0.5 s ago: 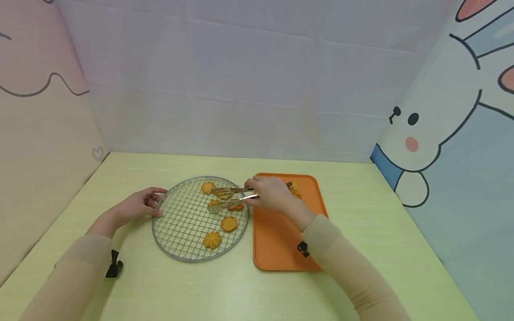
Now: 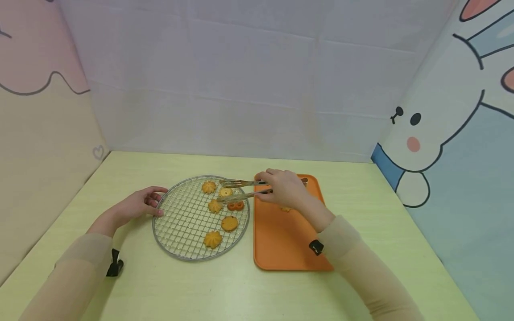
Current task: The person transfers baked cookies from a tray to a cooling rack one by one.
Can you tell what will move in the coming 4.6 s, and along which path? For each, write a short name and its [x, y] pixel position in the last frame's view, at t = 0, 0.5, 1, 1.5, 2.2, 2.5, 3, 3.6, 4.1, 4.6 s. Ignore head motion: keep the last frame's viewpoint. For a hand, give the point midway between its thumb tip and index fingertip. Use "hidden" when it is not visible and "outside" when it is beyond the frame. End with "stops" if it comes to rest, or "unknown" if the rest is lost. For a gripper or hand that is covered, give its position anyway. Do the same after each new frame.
metal tongs: [255, 189] [272, 182] [291, 182] [310, 185] [324, 199] [323, 203] [319, 205] stops
right hand: [254, 189] [272, 184] [290, 184] [309, 188] [323, 203] [321, 206] [317, 207] stops

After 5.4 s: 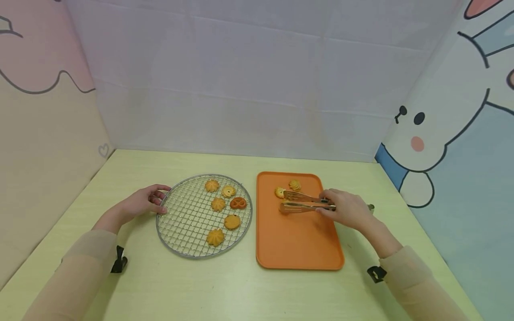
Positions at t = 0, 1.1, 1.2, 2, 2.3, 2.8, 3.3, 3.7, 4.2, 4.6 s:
metal tongs: [320, 203] [303, 186] [297, 186] [262, 189] [251, 195] [238, 205] [236, 209] [235, 211] [237, 208] [244, 201]
pale flower-shaped cookie: [286, 202] [267, 188] [261, 186] [227, 192] [215, 202] [204, 212] [205, 219] stops
right hand: [318, 207] [301, 189] [297, 187] [261, 189] [249, 196] [235, 206] [233, 210] [233, 211] [237, 208] [245, 202]

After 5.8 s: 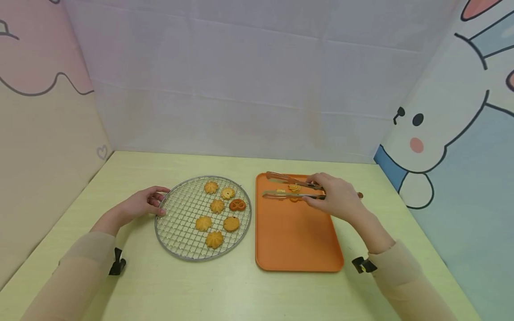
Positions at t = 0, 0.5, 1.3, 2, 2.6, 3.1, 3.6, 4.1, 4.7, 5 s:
metal tongs: [306, 190] [325, 189] [332, 198] [329, 199] [326, 198] [325, 197] [326, 198] [327, 199] [327, 196] [322, 193]
pretzel-shaped cookie: [296, 197] [296, 197] [296, 197] [296, 197] [296, 196] [293, 194] [294, 194] [295, 193] [293, 191] [287, 186]
right hand: [303, 192] [322, 192] [330, 200] [326, 202] [322, 199] [322, 200] [322, 201] [322, 202] [322, 199] [318, 196]

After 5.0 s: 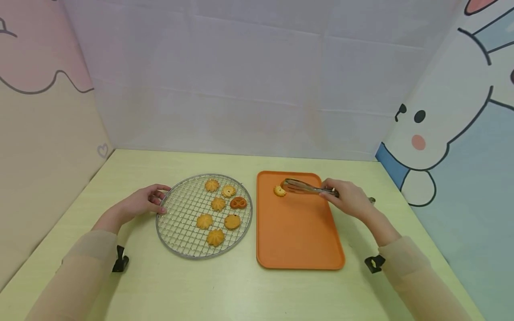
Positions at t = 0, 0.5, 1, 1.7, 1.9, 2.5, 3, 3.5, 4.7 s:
metal tongs: [324, 191] [317, 186] [302, 183] [270, 188] [259, 195] [234, 220] [227, 231] [226, 233] [233, 226]
pretzel-shaped cookie: [288, 185] [278, 179] [260, 175] [225, 182] [213, 191] [191, 223] [188, 239] stops
right hand: [319, 194] [312, 191] [297, 186] [266, 192] [255, 198] [230, 222] [223, 233] [223, 234] [233, 225]

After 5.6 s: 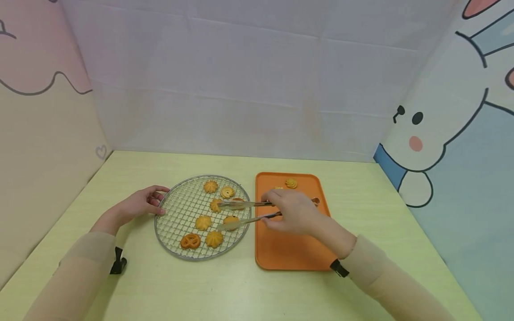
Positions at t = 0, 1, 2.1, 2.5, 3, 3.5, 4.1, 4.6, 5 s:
metal tongs: [262, 211] [299, 196] [308, 193] [308, 191] [308, 192] [308, 192] [300, 190] [287, 188] [272, 187]
round cookie with a center hole: [279, 189] [279, 189] [279, 189] [278, 190] [279, 189] [278, 189] [267, 188] [251, 186] [236, 185]
right hand: [261, 211] [296, 197] [306, 194] [305, 194] [305, 194] [304, 194] [295, 192] [283, 191] [269, 189]

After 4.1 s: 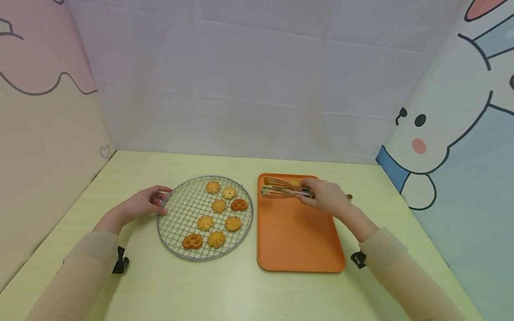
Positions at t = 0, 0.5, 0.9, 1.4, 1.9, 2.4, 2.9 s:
metal tongs: [302, 192] [289, 189] [274, 187] [252, 187] [237, 193] [231, 193] [231, 195]
round cookie with a center hole: [269, 188] [254, 187] [238, 185] [217, 185] [204, 192] [202, 195] [203, 198]
right hand: [297, 193] [285, 192] [271, 189] [251, 189] [235, 193] [229, 196] [228, 196]

